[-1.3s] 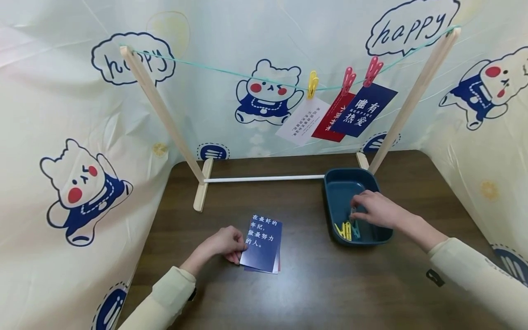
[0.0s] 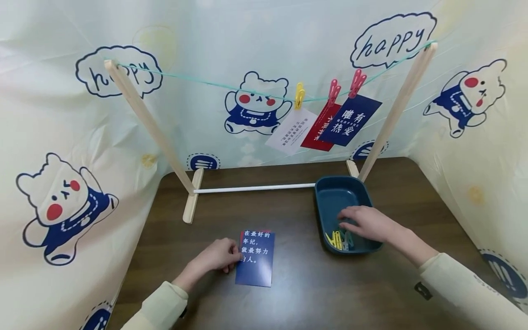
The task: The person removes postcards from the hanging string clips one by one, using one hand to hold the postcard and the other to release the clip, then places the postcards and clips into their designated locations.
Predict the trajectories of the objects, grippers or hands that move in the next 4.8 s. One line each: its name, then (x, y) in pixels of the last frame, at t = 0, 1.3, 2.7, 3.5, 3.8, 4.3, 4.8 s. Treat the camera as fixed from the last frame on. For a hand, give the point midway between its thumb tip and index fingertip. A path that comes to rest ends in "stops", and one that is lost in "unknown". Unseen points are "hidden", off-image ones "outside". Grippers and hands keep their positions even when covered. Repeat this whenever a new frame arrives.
blue postcard with four lines of text: (256, 258) (257, 269) stops
white postcard: (292, 130) (292, 130) (291, 131) (279, 142) (274, 153) (268, 173) (261, 189)
yellow clothespin: (299, 96) (299, 96) (299, 89) (299, 79) (300, 77) (300, 77) (304, 90)
left hand: (231, 260) (265, 137) (266, 139) (253, 151) (248, 163) (243, 184) (238, 203)
right hand: (333, 224) (304, 97) (296, 81) (298, 71) (299, 69) (301, 70) (306, 84)

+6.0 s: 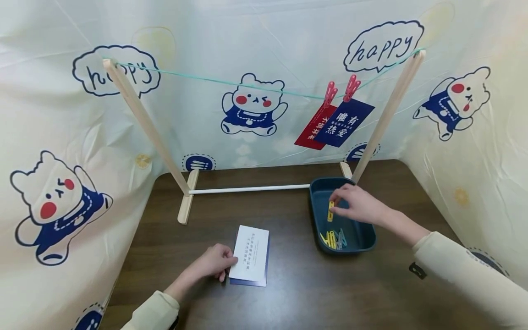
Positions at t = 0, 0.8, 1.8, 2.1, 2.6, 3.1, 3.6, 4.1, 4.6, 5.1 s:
yellow clothespin: (332, 211) (349, 239) stops
left hand: (226, 266) (229, 271) (228, 270) (235, 246) (261, 197) (278, 165) (291, 146) (297, 146) (292, 143) (289, 145)
right hand: (323, 208) (340, 237) (339, 230) (340, 208) (352, 150) (356, 98) (329, 80) (321, 89) (322, 93) (325, 89)

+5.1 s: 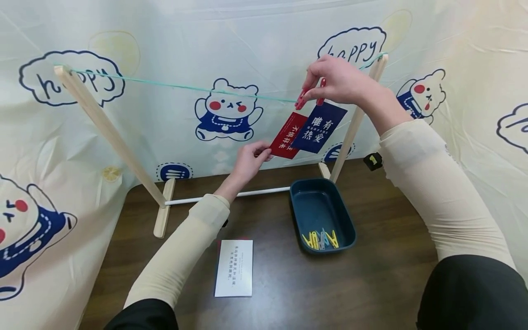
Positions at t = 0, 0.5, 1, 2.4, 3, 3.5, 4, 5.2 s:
red postcard: (287, 137) (283, 138) (278, 142) (260, 196) (240, 234) (238, 261) stops
red clothespin: (301, 100) (298, 92) (295, 88) (305, 167) (314, 203) (325, 226) (333, 239) (332, 239)
left hand: (266, 149) (259, 152) (251, 157) (234, 217) (216, 254) (210, 281) (210, 287) (228, 230)
right hand: (297, 93) (297, 86) (296, 84) (302, 167) (306, 206) (316, 225) (324, 237) (325, 193)

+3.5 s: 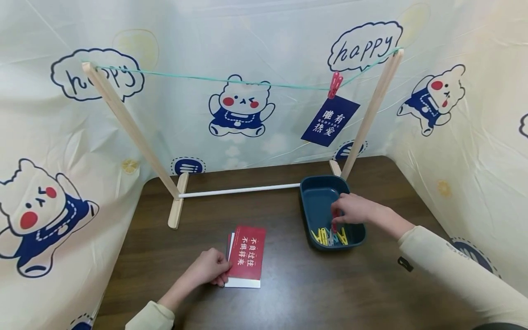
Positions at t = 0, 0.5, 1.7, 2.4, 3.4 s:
red clothespin: (335, 223) (342, 235) stops
left hand: (221, 272) (220, 277) (238, 223) (275, 168) (299, 136)
right hand: (326, 222) (334, 234) (336, 190) (350, 118) (326, 74)

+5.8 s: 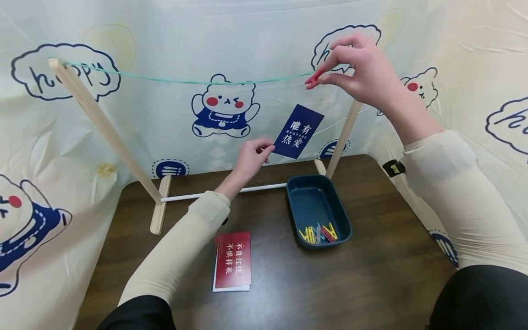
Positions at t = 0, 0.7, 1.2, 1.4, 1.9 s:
navy postcard with four large characters: (298, 131) (277, 164) (260, 194) (253, 211) (238, 243)
red clothespin: (313, 82) (314, 147) (315, 181) (315, 194) (315, 222)
left hand: (268, 147) (248, 183) (231, 216) (226, 233) (211, 266)
right hand: (316, 76) (312, 147) (307, 182) (307, 194) (305, 222)

